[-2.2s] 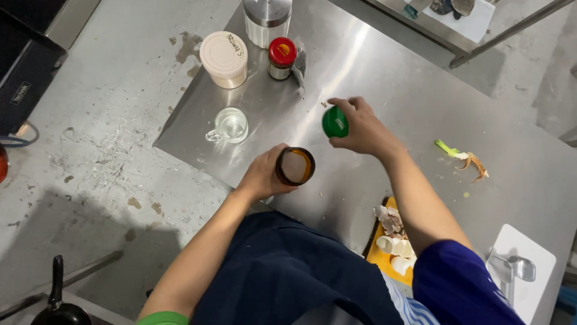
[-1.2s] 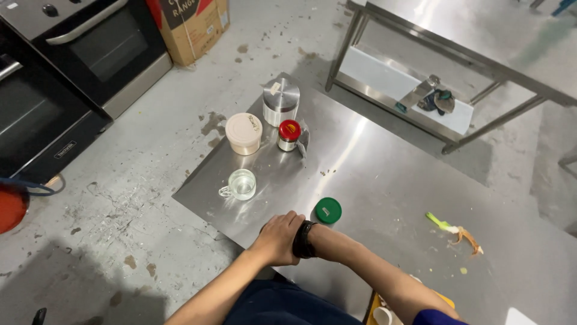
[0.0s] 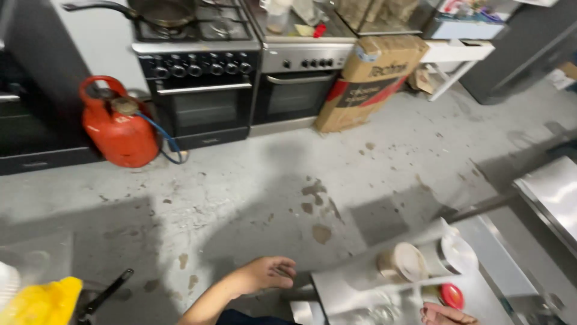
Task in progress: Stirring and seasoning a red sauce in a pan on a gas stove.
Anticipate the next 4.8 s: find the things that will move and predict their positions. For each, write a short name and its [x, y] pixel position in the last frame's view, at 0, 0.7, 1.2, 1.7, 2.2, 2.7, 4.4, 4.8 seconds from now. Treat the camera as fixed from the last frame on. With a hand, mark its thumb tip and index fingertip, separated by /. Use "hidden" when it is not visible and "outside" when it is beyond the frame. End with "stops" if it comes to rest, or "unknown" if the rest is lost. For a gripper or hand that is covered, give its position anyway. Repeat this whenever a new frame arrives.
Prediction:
left hand: [290, 286]/[297, 270] [152, 192]/[157, 187] [77, 159]/[80, 160] outside outside outside unknown
right hand: [431, 311]/[424, 301] [253, 127]/[252, 130] [113, 20]/[112, 24] outside outside outside outside outside

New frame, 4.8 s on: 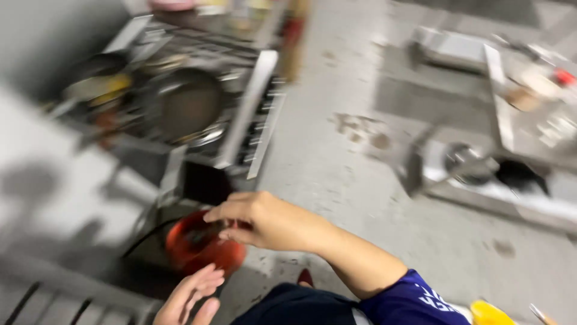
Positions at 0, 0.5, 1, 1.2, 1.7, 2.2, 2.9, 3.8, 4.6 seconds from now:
left hand: [213, 302]/[208, 270] [342, 180]/[346, 163] [437, 109]/[442, 101] [450, 108]/[451, 102] [477, 97]/[470, 95] [479, 83]/[472, 84] [467, 83]/[461, 83] [407, 108]/[393, 105] outside
right hand: [228, 243]/[208, 226] [434, 125]/[428, 113] outside outside outside outside outside [494, 29]/[487, 34] [156, 166]/[147, 172]

